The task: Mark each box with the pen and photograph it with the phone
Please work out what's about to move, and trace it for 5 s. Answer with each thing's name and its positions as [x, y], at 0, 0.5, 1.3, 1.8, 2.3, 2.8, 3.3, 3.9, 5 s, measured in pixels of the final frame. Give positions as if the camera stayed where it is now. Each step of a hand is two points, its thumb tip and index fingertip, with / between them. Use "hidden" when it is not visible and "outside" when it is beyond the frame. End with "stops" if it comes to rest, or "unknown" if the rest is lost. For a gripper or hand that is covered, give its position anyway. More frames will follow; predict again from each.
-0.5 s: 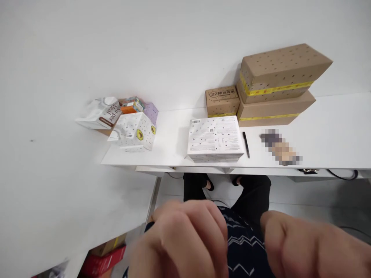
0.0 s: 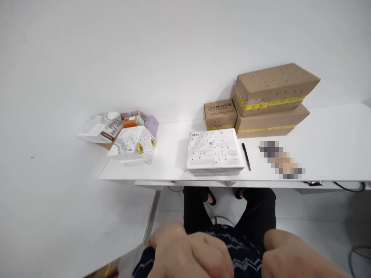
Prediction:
large white avocado Super Meal box: [214, 151] [214, 151] [219, 153] [214, 145] [216, 145] [218, 152] [222, 154] [224, 151] [223, 151]
black pen: [246, 156] [246, 156] [258, 164] [251, 164] [256, 164] [253, 180] [285, 182] [259, 156] [258, 150]

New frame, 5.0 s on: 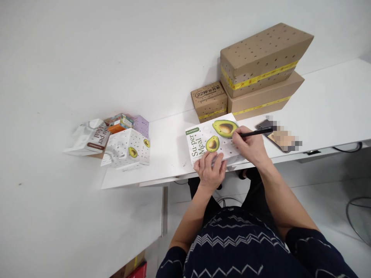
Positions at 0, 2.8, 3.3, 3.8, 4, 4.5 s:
large white avocado Super Meal box: [216, 141] [211, 134] [209, 138] [184, 136] [170, 127] [175, 115]
black pen: [253, 133] [242, 144] stops
smartphone with picture on its case: [278, 135] [222, 160] [242, 154] [277, 137] stops
left hand: [224, 160]/[222, 154] [210, 160]/[206, 151] [216, 158]/[214, 150] [187, 150]/[184, 145] [172, 139]/[168, 132] [175, 128]/[169, 116]
right hand: [234, 133]/[235, 138] [230, 151]/[215, 154] [252, 144]/[228, 144] [268, 139]/[275, 129] [265, 138]/[272, 129] [262, 137]/[272, 129]

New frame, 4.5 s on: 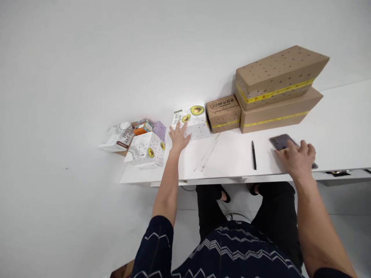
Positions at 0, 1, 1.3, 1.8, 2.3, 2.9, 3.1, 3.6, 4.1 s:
small white avocado Super Meal box: [143, 148] [197, 154] [215, 156] [232, 156] [231, 156] [214, 148] [217, 149] [231, 159] [235, 157]
black pen: [254, 155] [254, 152] [253, 151] [259, 147] [250, 149] [250, 154] [249, 154] [260, 156] [264, 157]
right hand: [276, 149]/[287, 142] [252, 158]/[254, 150] [254, 157]/[253, 149] [258, 156]/[255, 151] [250, 157]/[243, 154] [250, 158]/[243, 154] [250, 160]/[243, 154] [256, 155]/[257, 154] [259, 153]/[262, 155]

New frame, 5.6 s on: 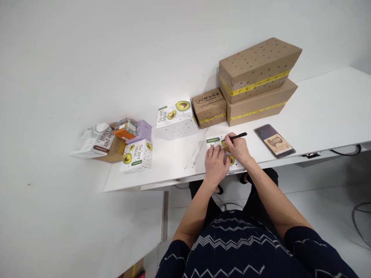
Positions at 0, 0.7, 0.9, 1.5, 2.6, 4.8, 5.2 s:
black pen: [235, 137] [256, 138] [249, 143] [243, 142] stops
smartphone with picture on its case: [275, 141] [275, 141] [275, 141] [273, 140] [229, 150] [229, 152] [274, 137]
left hand: [227, 157]/[225, 148] [227, 156]/[226, 149] [226, 156]/[226, 152] [220, 152]/[222, 151] [219, 156]/[222, 152] [218, 155]/[221, 153] [223, 153]/[220, 151]
right hand: [226, 137]/[226, 141] [247, 134]/[243, 130] [248, 142]/[242, 134] [258, 141]/[274, 130] [237, 141]/[219, 145] [237, 143]/[218, 146] [270, 140]/[272, 134]

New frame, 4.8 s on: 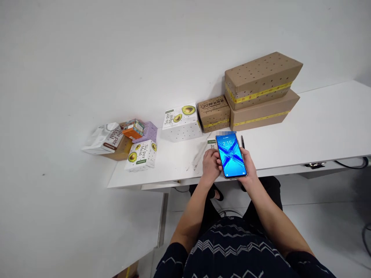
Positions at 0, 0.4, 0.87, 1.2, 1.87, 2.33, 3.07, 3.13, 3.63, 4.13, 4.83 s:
small white avocado Super Meal box: [216, 151] [216, 151] [224, 154] [220, 155] [210, 112] [211, 100] stops
small white avocado Super Meal box: [141, 154] [141, 154] [141, 154] [141, 154] [141, 154] [141, 154] [177, 159] [191, 161] [212, 161] [208, 161] [210, 154]
smartphone with picture on its case: [231, 155] [276, 144] [279, 152] stops
left hand: [220, 158]/[223, 156] [225, 157]/[223, 155] [241, 167]/[226, 153] [216, 168]/[210, 154] [197, 130]/[194, 122] [185, 128]/[181, 122] [180, 173]/[173, 159] [192, 179]/[186, 161] [209, 185]/[197, 170] [201, 176]/[193, 166] [201, 170]/[192, 161]
right hand: [239, 147]/[221, 150] [272, 147]/[275, 141] [258, 148]/[263, 143] [229, 146]/[230, 140] unknown

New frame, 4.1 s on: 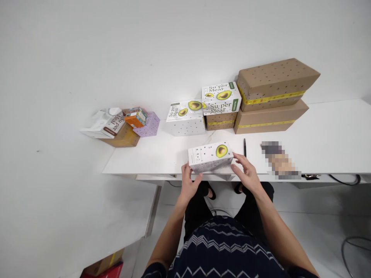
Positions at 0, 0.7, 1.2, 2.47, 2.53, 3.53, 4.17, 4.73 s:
small white avocado Super Meal box: [210, 158] [212, 152] [214, 151] hidden hidden [217, 158] stops
black pen: [245, 149] [245, 149] [245, 149] [245, 146] [248, 147] [236, 149] [232, 146] [234, 146]
left hand: [200, 173]/[194, 162] [200, 167]/[192, 157] [201, 165]/[196, 156] unknown
right hand: [233, 165]/[231, 154] [229, 164]/[228, 155] [231, 164]/[230, 154] [244, 154]/[242, 148] [246, 153]/[243, 149] [224, 146]/[226, 145] stops

